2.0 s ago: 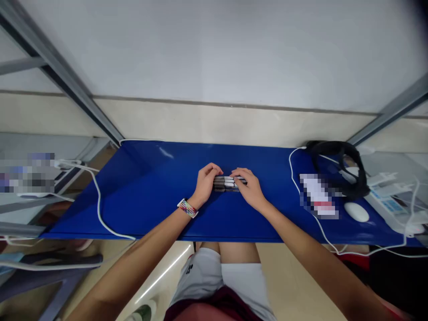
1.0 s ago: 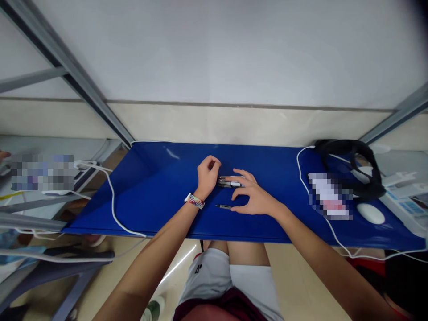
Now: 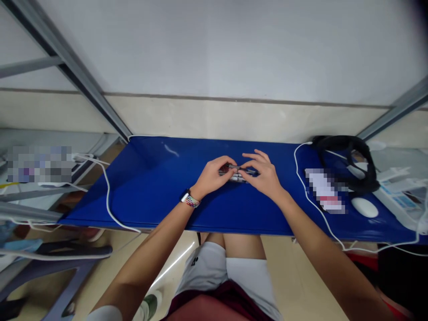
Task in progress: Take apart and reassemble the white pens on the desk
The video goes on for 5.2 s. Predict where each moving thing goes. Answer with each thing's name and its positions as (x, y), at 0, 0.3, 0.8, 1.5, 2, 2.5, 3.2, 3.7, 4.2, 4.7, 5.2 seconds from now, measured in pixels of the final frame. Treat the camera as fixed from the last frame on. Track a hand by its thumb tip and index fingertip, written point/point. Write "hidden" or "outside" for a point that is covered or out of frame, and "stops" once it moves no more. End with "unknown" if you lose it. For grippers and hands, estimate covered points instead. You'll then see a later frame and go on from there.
dark translucent pen: (239, 169) (237, 159) (235, 147) (234, 151) (232, 152) (233, 152) (234, 151) (234, 151) (237, 148) stops
left hand: (237, 168)/(237, 168) (231, 157)/(232, 156) (223, 148)/(226, 145) (223, 154)/(226, 151) (222, 146)/(220, 162) (223, 146)/(222, 159) (224, 151)/(223, 148) (224, 152)/(222, 151) (219, 150)/(219, 147) (218, 147)/(217, 148) (218, 144)/(217, 151)
right hand: (240, 170)/(240, 171) (245, 158)/(246, 158) (249, 145)/(248, 146) (244, 153)/(246, 151) (244, 154)/(246, 152) (244, 153)/(246, 152) (246, 151)/(247, 151) (246, 152)/(248, 150) (252, 149)/(253, 147) (254, 149)/(255, 147) (256, 148)/(256, 146)

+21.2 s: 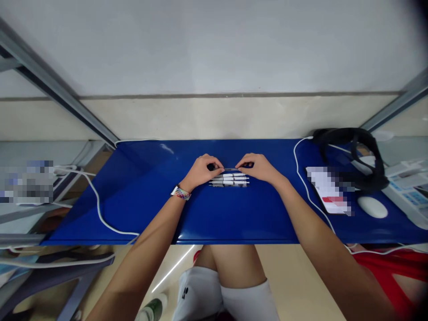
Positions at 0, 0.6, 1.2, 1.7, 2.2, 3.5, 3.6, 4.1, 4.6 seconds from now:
dark pen with gray grip: (229, 185) (229, 185) (229, 185) (229, 184) (227, 182) (230, 176) (232, 175) (227, 151) (228, 148)
left hand: (223, 169)/(223, 171) (224, 171)/(224, 173) (210, 161)/(216, 161) (212, 158)/(216, 162) (212, 159)/(215, 163) (209, 155)/(215, 161) (206, 153)/(213, 159) (221, 151)/(221, 150) (219, 151)/(219, 149)
right hand: (239, 168)/(235, 170) (239, 169)/(237, 171) (246, 161)/(240, 159) (244, 163)/(238, 162) (238, 167)/(235, 171) (238, 181)/(235, 180) (240, 178)/(237, 178) (232, 152)/(232, 150) (239, 146)/(242, 146)

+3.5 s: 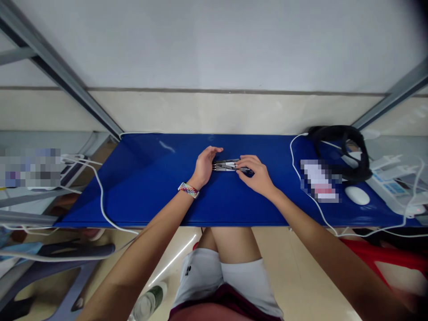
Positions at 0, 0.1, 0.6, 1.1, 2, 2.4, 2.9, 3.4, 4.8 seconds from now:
dark pen with gray grip: (231, 167) (233, 166) (229, 143) (229, 142) (228, 146) (228, 145) stops
left hand: (212, 147)/(218, 152) (209, 145)/(216, 151) (224, 144)/(223, 142) (221, 144)/(221, 142) (218, 138)/(214, 155) (217, 137)/(218, 153) (218, 146)/(216, 143) (220, 147)/(218, 141) (215, 138)/(214, 148)
right hand: (238, 171)/(236, 170) (240, 168)/(237, 168) (234, 144)/(233, 143) (240, 139)/(242, 140) (239, 146)/(239, 143) (240, 145)/(239, 142) (240, 144)/(240, 141) (240, 143)/(240, 141) (243, 140)/(242, 139)

